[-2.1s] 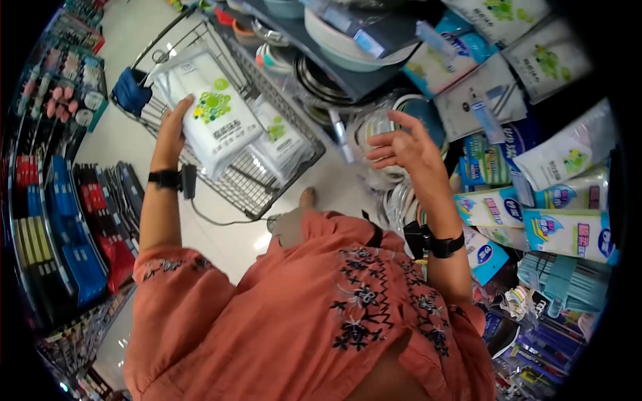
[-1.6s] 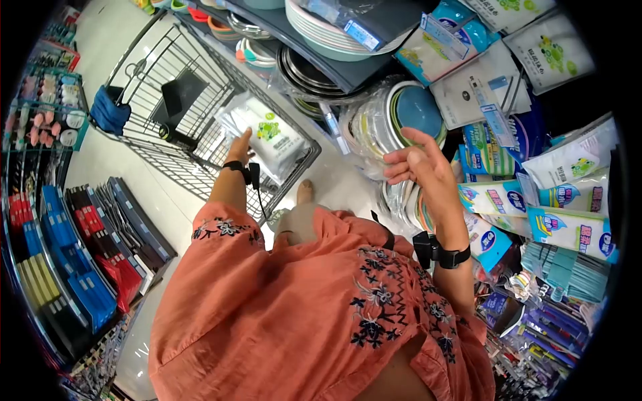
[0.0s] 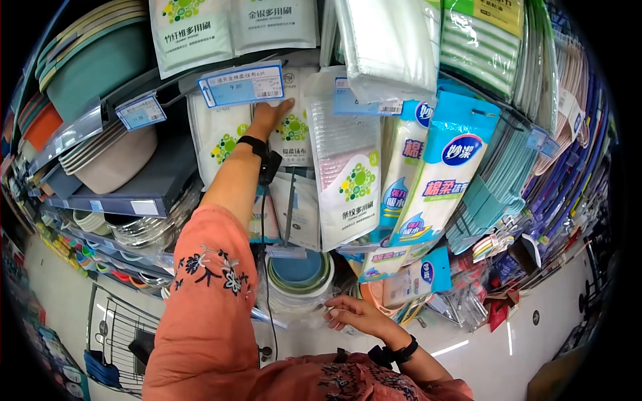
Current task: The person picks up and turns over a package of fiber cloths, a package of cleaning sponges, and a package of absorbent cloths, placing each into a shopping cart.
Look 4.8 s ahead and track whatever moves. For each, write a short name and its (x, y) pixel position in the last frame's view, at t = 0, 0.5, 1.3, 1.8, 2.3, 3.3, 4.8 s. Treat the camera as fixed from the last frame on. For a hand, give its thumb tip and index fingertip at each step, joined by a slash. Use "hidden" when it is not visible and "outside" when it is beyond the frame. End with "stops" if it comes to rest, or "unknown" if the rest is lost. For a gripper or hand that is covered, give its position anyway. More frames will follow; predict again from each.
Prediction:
white 6-pack of fiber cloths: (293, 120) (291, 127) (239, 204) (228, 263) (193, 326) (209, 352) hidden
left hand: (294, 104)/(277, 102) (284, 104)/(279, 109) (219, 157)/(231, 159) (190, 203)/(214, 192) (162, 315)/(170, 299) (210, 359)/(212, 360) (214, 130)/(195, 132)
right hand: (334, 313)/(326, 306) (325, 314)/(318, 310) (302, 330)/(295, 324) (304, 316)/(296, 309) (299, 321)/(291, 315) (270, 324)/(264, 320) (303, 326)/(295, 319)

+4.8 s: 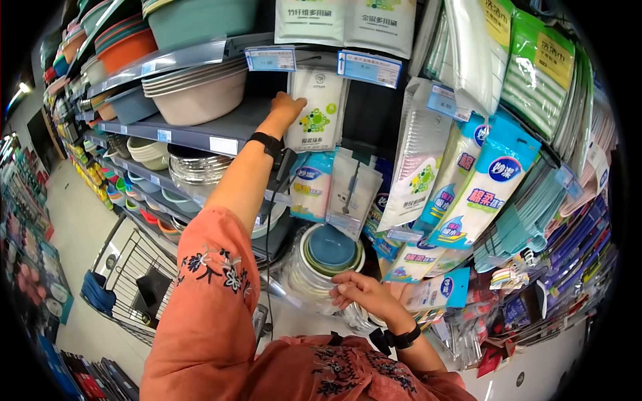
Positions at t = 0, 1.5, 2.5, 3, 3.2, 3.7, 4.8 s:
white 8-pack of fiber cloths: (316, 110) (325, 113) (293, 139) (275, 151) (275, 151) (265, 188) (175, 269)
left hand: (305, 101)/(285, 98) (319, 112)/(301, 108) (263, 122)/(276, 122) (240, 141)/(253, 136) (239, 143)/(254, 136) (225, 187)/(247, 178) (196, 242)/(211, 230)
right hand: (342, 287)/(333, 281) (322, 295)/(316, 290) (321, 294)/(313, 289) (316, 293)/(309, 288) (318, 292)/(310, 286) (307, 284)/(305, 261) (243, 329)/(222, 311)

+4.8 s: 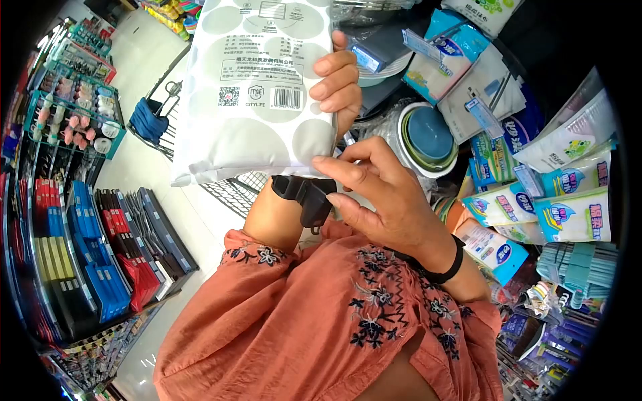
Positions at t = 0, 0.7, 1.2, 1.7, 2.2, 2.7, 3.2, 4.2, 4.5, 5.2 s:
white 8-pack of fiber cloths: (259, 80) (228, 88) (274, 147) (285, 147) (285, 147) (285, 147) (285, 147) (285, 147) (285, 147) hidden
white 8-pack of fiber cloths: (485, 9) (485, 9) (485, 9) (485, 9) (485, 9) outside outside outside (359, 51) (284, 155)
left hand: (307, 51)/(342, 38) (237, 90)/(254, 83) (248, 150)/(261, 153) (271, 145)/(263, 141) outside outside unknown
right hand: (334, 200)/(319, 165) (368, 183)/(365, 148) (364, 180)/(359, 151) (378, 176)/(378, 152) (408, 179)/(409, 151) (457, 206)/(461, 188) (439, 198)/(442, 179) (403, 191)/(401, 172) (431, 150)/(418, 137) (345, 156)/(342, 154)

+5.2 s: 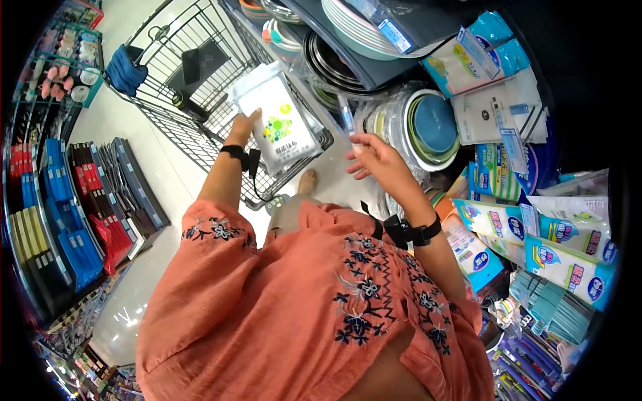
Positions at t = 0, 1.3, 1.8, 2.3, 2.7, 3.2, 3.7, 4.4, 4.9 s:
white 8-pack of fiber cloths: hidden (278, 116) (265, 104) (256, 64) (287, 85) (296, 85) (278, 98) (218, 60) (223, 59)
white 8-pack of fiber cloths: (274, 118) (270, 100) (257, 95) (246, 62) (278, 89) (291, 95) (275, 106) (212, 66) (219, 62)
left hand: (261, 110)/(257, 117) (258, 103)/(262, 114) (243, 98)/(250, 102) (226, 75)/(234, 64) (254, 96)/(265, 82) (272, 85)/(268, 68) (258, 67)/(263, 106) (185, 56)/(182, 70) (200, 48)/(199, 51)
right hand: (356, 147)/(351, 140) (351, 152)/(348, 148) (352, 150)/(348, 144) (357, 89)/(357, 76) (331, 69)/(332, 55) (315, 87)/(333, 65) (290, 123)/(302, 99) (292, 118)/(308, 84) (335, 132)/(344, 116)

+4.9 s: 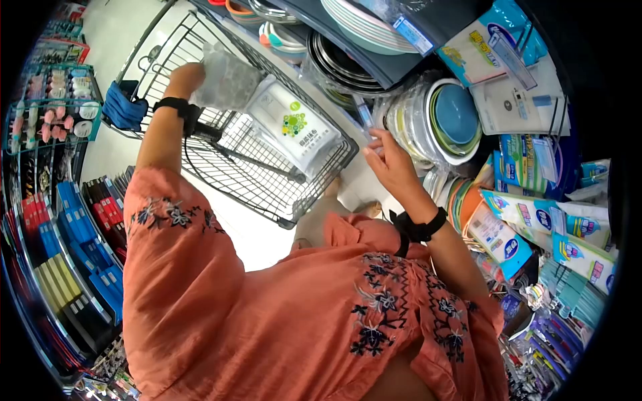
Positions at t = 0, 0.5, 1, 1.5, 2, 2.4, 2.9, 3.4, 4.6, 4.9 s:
white 6-pack of fiber cloths: (292, 122) (292, 122) (292, 122) (292, 122) (292, 122) (282, 112) (278, 109) stops
left hand: (198, 72)/(198, 75) (216, 67)/(215, 70) (267, 101)/(266, 97) (327, 172)/(331, 172) (329, 168)/(333, 159) (329, 155)/(322, 154) (328, 164)/(325, 164) (322, 168)/(318, 167) (590, 240)/(591, 218) (605, 226)/(606, 201)
right hand: (365, 153)/(372, 133) (378, 158)/(383, 144) (369, 155)/(375, 145) (375, 162)/(379, 154) (376, 173)/(381, 167) (376, 174)/(380, 169) (375, 175)/(379, 169) (376, 178)/(380, 172) (500, 256)/(499, 241) (506, 285)/(504, 272)

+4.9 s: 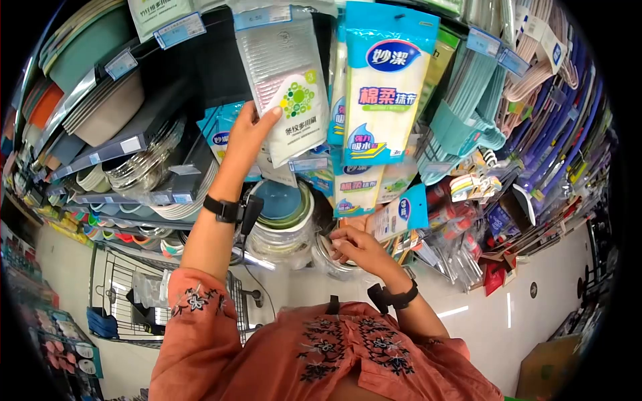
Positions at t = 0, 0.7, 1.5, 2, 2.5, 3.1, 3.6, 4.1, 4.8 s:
pack of striped cleaning sponges: (284, 85) (276, 83) (289, 90) (288, 94) (296, 92) (296, 93) (296, 94) (292, 112) (282, 129)
left hand: (276, 110)/(274, 104) (256, 97)/(260, 95) (259, 104)/(272, 101) (249, 57)/(253, 39) (274, 29)/(277, 3) unknown
right hand: (337, 243)/(332, 239) (336, 228)/(330, 226) (318, 152)/(307, 144) stops

